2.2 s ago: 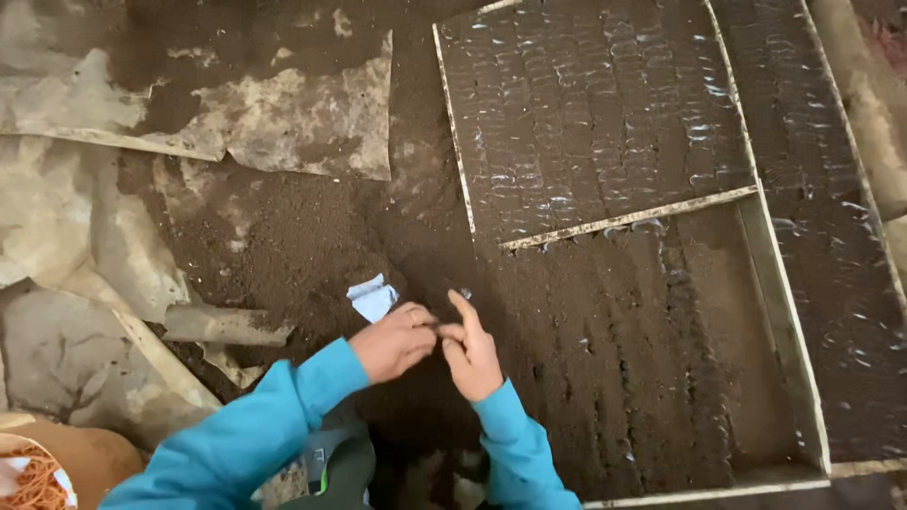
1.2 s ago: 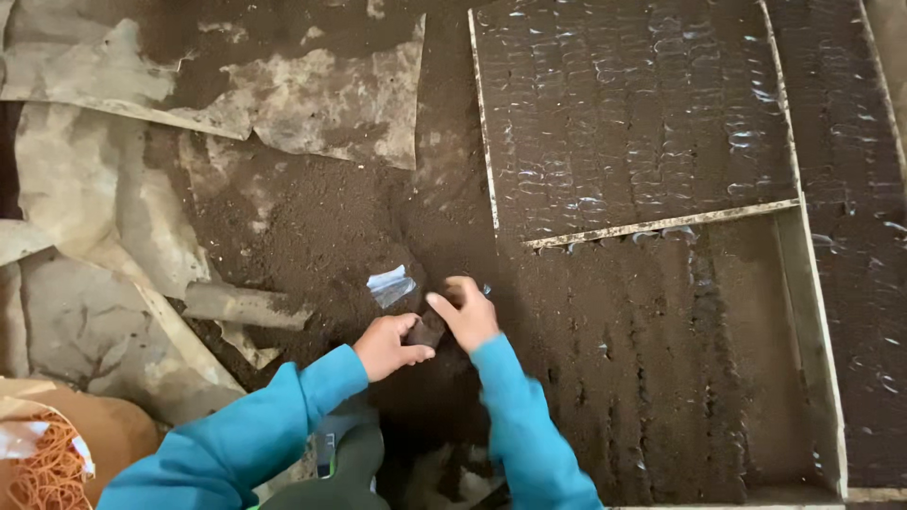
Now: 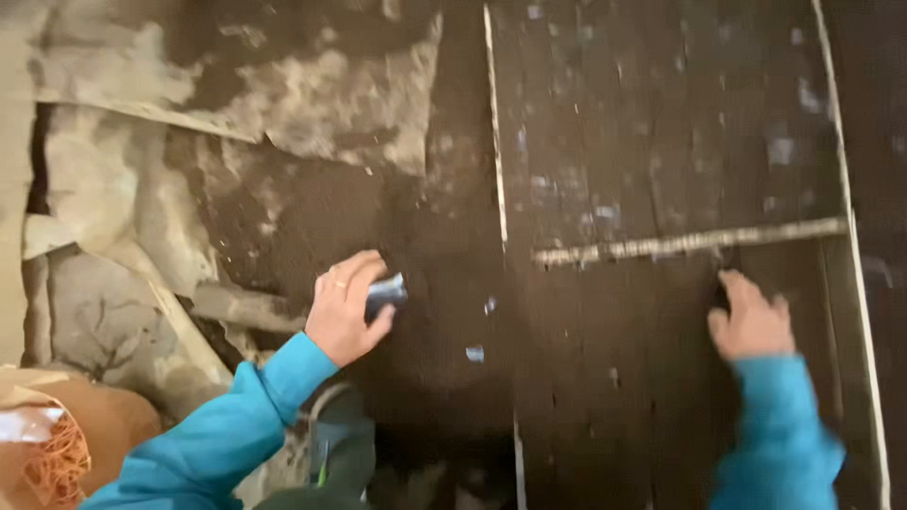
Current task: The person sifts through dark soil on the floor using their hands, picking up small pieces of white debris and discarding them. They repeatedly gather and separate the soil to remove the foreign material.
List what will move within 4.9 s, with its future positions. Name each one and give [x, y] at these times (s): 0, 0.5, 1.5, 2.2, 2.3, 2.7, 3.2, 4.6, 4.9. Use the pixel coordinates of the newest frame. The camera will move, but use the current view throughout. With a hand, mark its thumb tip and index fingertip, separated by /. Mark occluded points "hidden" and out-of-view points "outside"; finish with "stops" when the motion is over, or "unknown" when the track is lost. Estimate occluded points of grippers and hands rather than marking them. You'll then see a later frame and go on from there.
small plastic seedling bag: hidden [397, 293] [410, 309] [441, 324] [443, 328] [442, 321] [424, 361] [729, 277] hidden
left hand: [390, 307]/[382, 266] [396, 338]/[397, 277] [408, 313]/[415, 308] [440, 333]/[433, 325] [439, 342]/[438, 331] [440, 330]/[430, 328] [433, 386]/[435, 354] [405, 310]/[422, 297] [388, 310]/[408, 287]
right hand: [718, 315]/[727, 275] [483, 231]/[472, 214] [389, 226]/[387, 226] [434, 255]/[453, 256] [431, 256]/[440, 259] [486, 295]/[478, 276] [435, 361]/[462, 319] [715, 303]/[717, 280] [502, 373]/[506, 351]

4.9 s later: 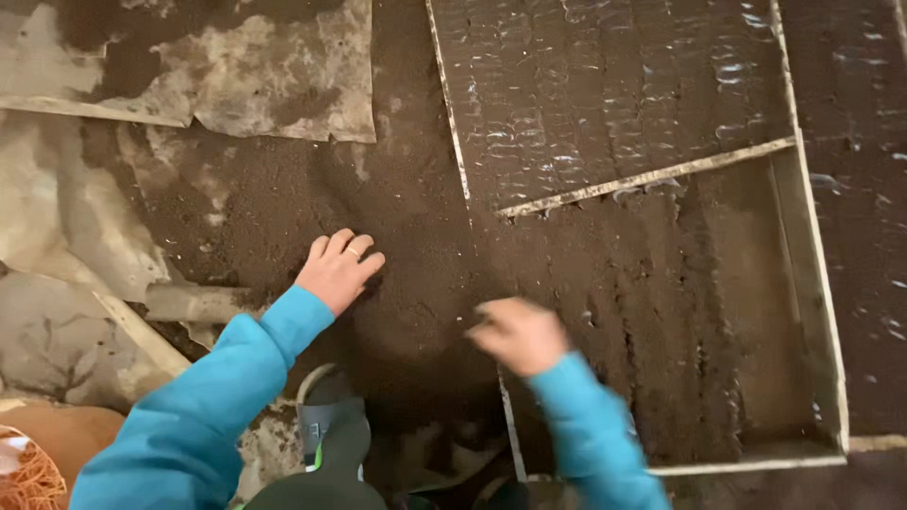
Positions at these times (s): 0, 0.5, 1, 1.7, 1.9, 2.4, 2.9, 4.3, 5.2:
small plastic seedling bag: hidden [466, 311] [429, 322] [569, 392] [569, 392] [586, 398] outside [427, 338] [412, 340]
left hand: [357, 287]/[375, 261] [404, 303]/[403, 263] [425, 353]/[412, 283] [406, 314]/[393, 316] [420, 326]/[410, 324] [439, 337]/[426, 336] outside/[554, 485] [422, 330]/[419, 333] [409, 336]/[410, 338]
right hand: [479, 332]/[481, 311] [474, 308]/[469, 303] [443, 330]/[440, 335] [473, 354]/[478, 354] [461, 329]/[450, 341] [578, 396]/[594, 402] outside/[603, 458] [476, 315]/[469, 310] [453, 257]/[468, 244]

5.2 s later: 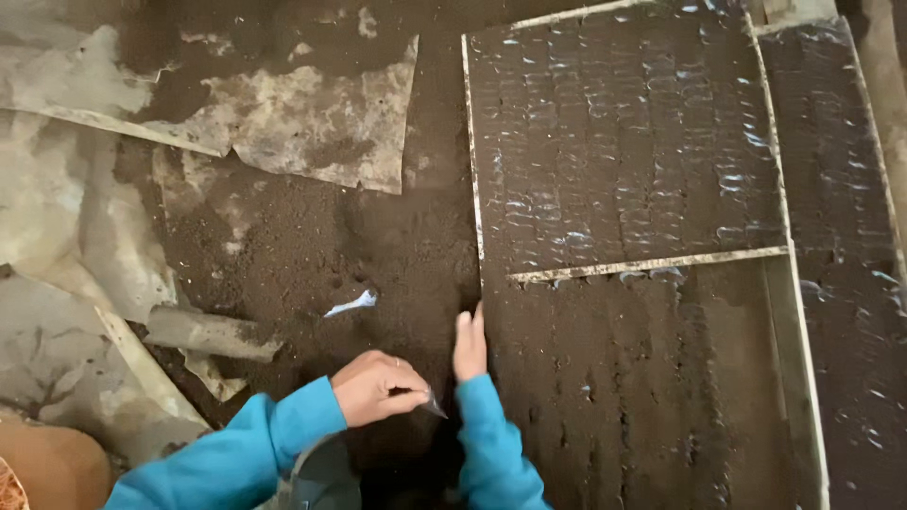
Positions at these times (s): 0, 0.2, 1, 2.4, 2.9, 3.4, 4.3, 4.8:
small plastic seedling bag: [431, 404] [425, 383] [447, 349] [422, 387] [416, 381] [437, 389] hidden hidden
small plastic seedling bag: hidden hidden hidden [468, 305] [468, 305] [468, 305] [468, 305] [440, 373]
left hand: [427, 398]/[426, 399] [419, 377]/[415, 381] [453, 365]/[448, 362] [434, 421]/[436, 368] [423, 403]/[426, 374] [429, 397]/[445, 326] [431, 414]/[445, 400] [428, 372]/[418, 380]
right hand: [468, 314]/[481, 301] [467, 272]/[473, 267] [461, 290]/[436, 291] [440, 393]/[445, 347] [436, 352]/[444, 342] [436, 400]/[441, 369] [504, 293]/[494, 268] [442, 372]/[435, 342]

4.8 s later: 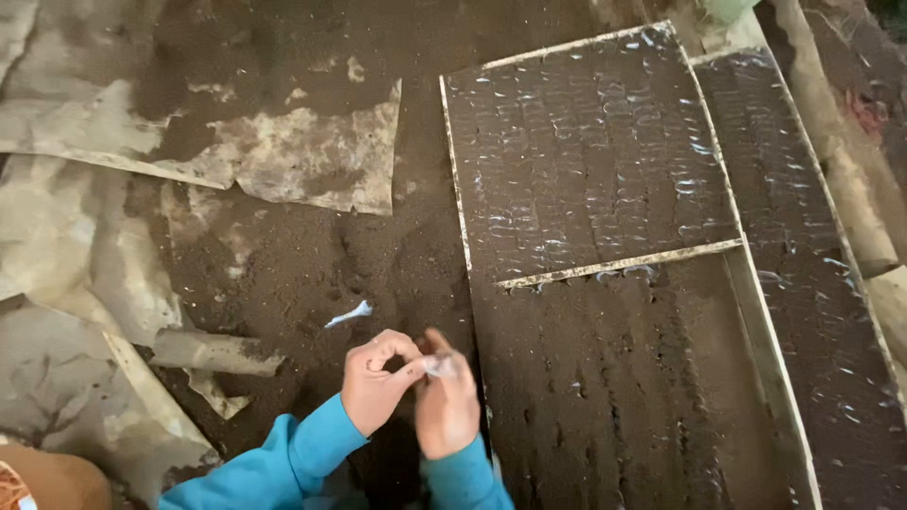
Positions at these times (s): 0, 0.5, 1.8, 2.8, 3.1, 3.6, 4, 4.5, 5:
small plastic seedling bag: [438, 366] [398, 338] [408, 386] [449, 357] [435, 351] [416, 388] [414, 387] [454, 392] [671, 269]
left hand: [427, 360]/[418, 366] [388, 342]/[384, 343] [400, 394]/[397, 398] [447, 371]/[445, 366] [434, 366]/[429, 366] [421, 416]/[409, 393] [424, 411]/[416, 396] [435, 401]/[446, 345] [334, 321]/[330, 316]
right hand: [440, 360]/[431, 336] [437, 337]/[444, 310] [420, 390]/[414, 394] [421, 294]/[428, 302] [456, 295]/[452, 294] [436, 379]/[472, 337] [436, 345]/[435, 340] [460, 400]/[457, 376] [665, 279]/[660, 267]

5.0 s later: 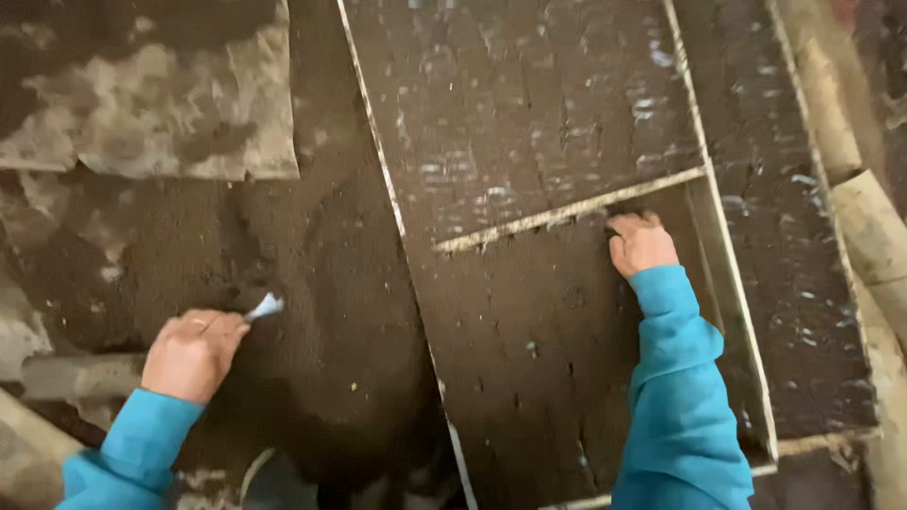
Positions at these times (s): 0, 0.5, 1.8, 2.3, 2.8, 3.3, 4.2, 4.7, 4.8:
small plastic seedling bag: hidden [234, 319] [320, 384] [310, 386] [351, 377] [357, 375] [342, 370] [330, 404] [331, 389]
left hand: [242, 331]/[236, 324] [208, 325]/[208, 318] [311, 392]/[304, 388] [292, 397]/[294, 395] [348, 370]/[349, 374] [352, 377]/[343, 380] [339, 391]/[333, 386] [351, 439]/[345, 379] [350, 423]/[341, 379]
right hand: [617, 234]/[612, 221] [370, 252]/[336, 215] [336, 382]/[339, 389] [320, 247]/[343, 223] [296, 240]/[326, 239] [331, 279]/[345, 282] [335, 274]/[343, 283] [355, 407]/[336, 357] [364, 352]/[381, 302]

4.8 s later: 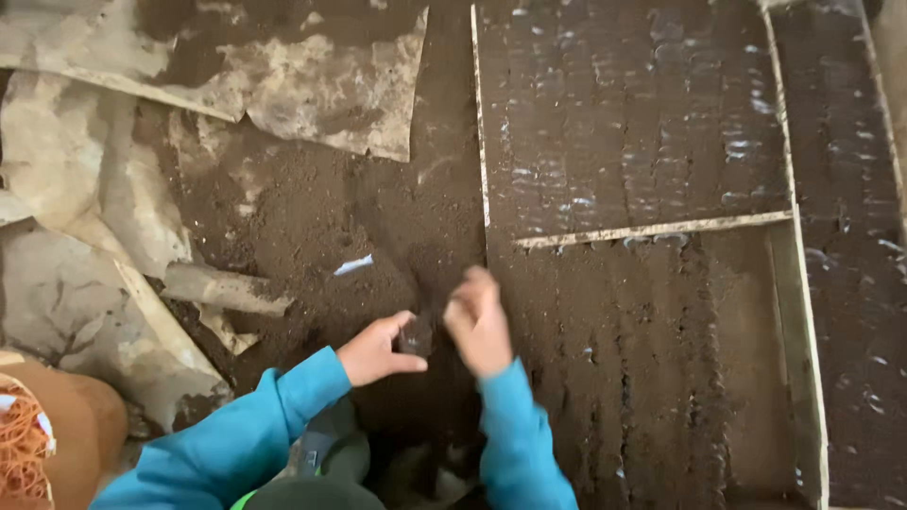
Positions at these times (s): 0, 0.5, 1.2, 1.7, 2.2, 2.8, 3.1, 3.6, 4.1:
small plastic seedling bag: [414, 337] [417, 337] [704, 280] [706, 239] hidden hidden hidden hidden hidden
small plastic seedling bag: hidden hidden [456, 322] [456, 322] [456, 322] [447, 345] [428, 333] [420, 316] [444, 318]
left hand: [427, 369]/[422, 331] [425, 358]/[421, 350] [444, 353]/[452, 294] [446, 342]/[451, 306] [426, 327]/[430, 298] [428, 356]/[443, 324] [407, 328]/[400, 339] [419, 295]/[427, 298] [436, 331]/[438, 325]
right hand: [453, 306]/[472, 268] [424, 288]/[426, 281] [705, 286]/[695, 262] [687, 246]/[685, 240] [688, 259]/[696, 239] [458, 331]/[459, 340] [447, 323]/[437, 334] [431, 212]/[439, 218] [438, 252]/[453, 255]

